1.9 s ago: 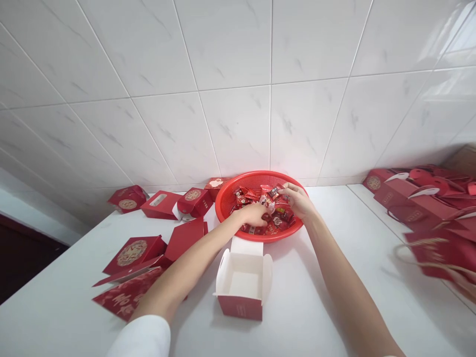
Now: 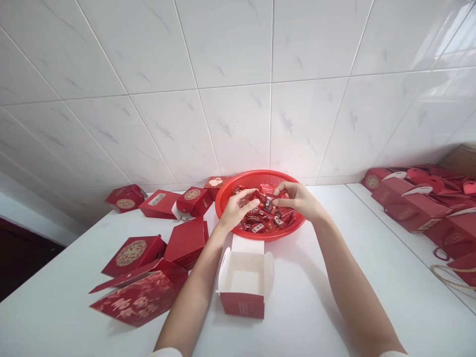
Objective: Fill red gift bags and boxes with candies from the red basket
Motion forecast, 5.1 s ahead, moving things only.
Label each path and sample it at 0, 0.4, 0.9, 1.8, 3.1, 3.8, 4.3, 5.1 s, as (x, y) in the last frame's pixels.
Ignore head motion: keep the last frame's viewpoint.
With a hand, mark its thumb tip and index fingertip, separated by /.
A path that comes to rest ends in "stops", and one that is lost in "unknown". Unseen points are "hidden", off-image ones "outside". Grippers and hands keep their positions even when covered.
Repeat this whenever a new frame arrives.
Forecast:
small red gift box with white interior: (244, 287) (244, 287) (244, 287) (244, 287) (274, 284) (276, 282) (275, 282) (318, 272)
handful of red wrapped candies: (263, 202) (261, 201) (258, 209) (244, 283) (244, 283) hidden hidden hidden
left hand: (260, 201)/(259, 191) (270, 212)/(266, 194) (263, 225)/(261, 202) (229, 261)/(236, 252) (262, 261)/(265, 255) (262, 273)/(270, 242) (274, 270)/(268, 275) (284, 298)/(281, 275)
right hand: (272, 202)/(276, 196) (273, 202)/(276, 194) (273, 214)/(270, 199) (251, 256)/(233, 251) (296, 266)/(304, 269) (297, 330)/(287, 289) (284, 282)/(293, 267) (317, 270)/(319, 254)

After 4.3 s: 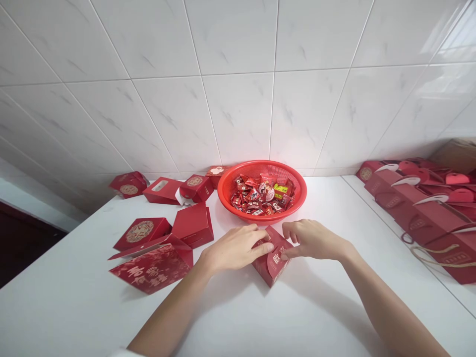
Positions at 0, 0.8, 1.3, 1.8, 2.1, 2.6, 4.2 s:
small red gift box with white interior: (272, 256) (311, 247) (335, 202) (352, 172) (352, 173) (356, 168) (356, 168)
red floral gift bag: (152, 266) (152, 266) (152, 266) (152, 266) (152, 266) (168, 258) (256, 267)
left hand: (272, 243)/(266, 250) (280, 265)/(277, 249) (266, 262)/(268, 245) (249, 261)/(254, 243) (228, 241)/(234, 228) (164, 239)/(158, 219) (271, 238)/(257, 245)
right hand: (280, 255)/(288, 243) (310, 245)/(312, 233) unknown

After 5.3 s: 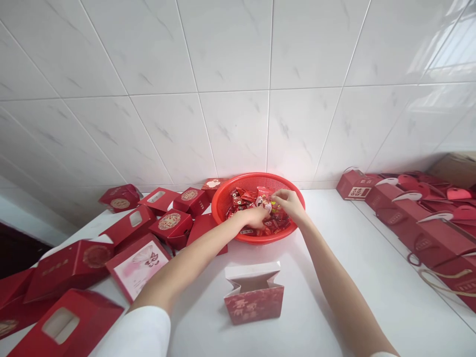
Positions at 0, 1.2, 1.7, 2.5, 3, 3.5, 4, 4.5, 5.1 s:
left hand: (264, 231)/(265, 227) (271, 207)/(271, 206) (250, 231)/(258, 221) (264, 207)/(264, 197) (263, 201)/(263, 187) (263, 196)/(261, 181) (263, 196)/(257, 183) (260, 200)/(258, 183) (268, 200)/(270, 200)
right hand: (269, 197)/(273, 200) (269, 199)/(270, 198) (276, 188)/(278, 192) (282, 190)/(283, 187) (277, 196)/(280, 192) (269, 207)/(269, 200) (273, 200)/(274, 193) (273, 198)/(275, 192) (270, 203)/(270, 195)

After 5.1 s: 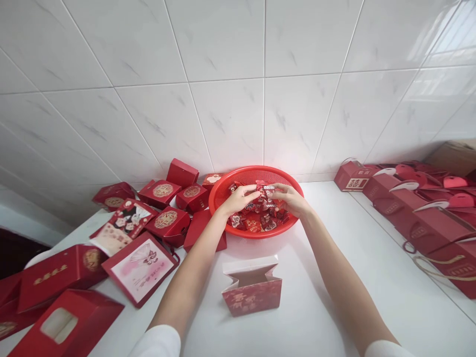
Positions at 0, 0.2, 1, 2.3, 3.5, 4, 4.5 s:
bunch of red and yellow wrapped candies: (269, 197) (269, 198) (278, 196) (276, 191) (281, 190) stops
left hand: (264, 194)/(267, 193) (265, 195)/(269, 192) (248, 208)/(243, 192) (249, 199)/(244, 202) (270, 206)/(263, 209) (263, 213)/(274, 201) (257, 211)/(263, 194)
right hand: (266, 197)/(266, 189) (265, 199)/(263, 191) (273, 186)/(276, 184) (275, 182)/(281, 183) (285, 175)/(289, 180) stops

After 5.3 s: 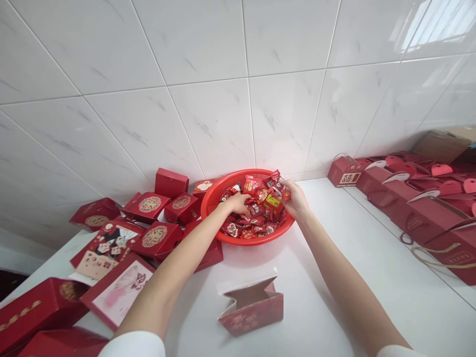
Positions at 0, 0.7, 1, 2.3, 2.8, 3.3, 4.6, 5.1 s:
candy packet with round white label: hidden (245, 213) (243, 208) (242, 203) (246, 205) hidden hidden hidden
left hand: (249, 219)/(251, 197) (250, 214)/(254, 207) (251, 207)/(253, 203) (240, 196)/(248, 193) (250, 206)/(254, 199) (259, 222)/(256, 212) (241, 210)/(236, 203) (246, 205)/(243, 204)

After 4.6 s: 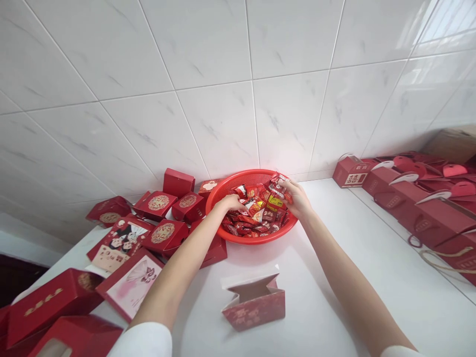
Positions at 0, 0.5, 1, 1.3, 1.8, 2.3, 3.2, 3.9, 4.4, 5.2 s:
bunch of red and yellow wrapped candies: (277, 195) (277, 195) (276, 195) (278, 194) (276, 196) (271, 200) (256, 204) (250, 200) (251, 204) (265, 196)
candy packet with round white label: hidden hidden hidden (253, 203) (252, 201) (247, 208) hidden (243, 220) stops
left hand: (244, 209)/(240, 203) (250, 205)/(246, 204) (250, 213)/(250, 205) (252, 208)/(254, 199) (255, 206)/(253, 202) (252, 205)/(251, 207) (262, 205)/(259, 194) (249, 201)/(246, 186) (253, 211)/(252, 194) (242, 309)/(238, 315)
right hand: (276, 182)/(281, 184) (276, 182)/(280, 184) (276, 182)/(280, 184) (275, 182)/(280, 184) (275, 183)/(280, 184) (268, 193)/(271, 189) (258, 189)/(260, 202) (258, 206)/(258, 194) (255, 206)/(255, 196) (265, 192)/(268, 187)

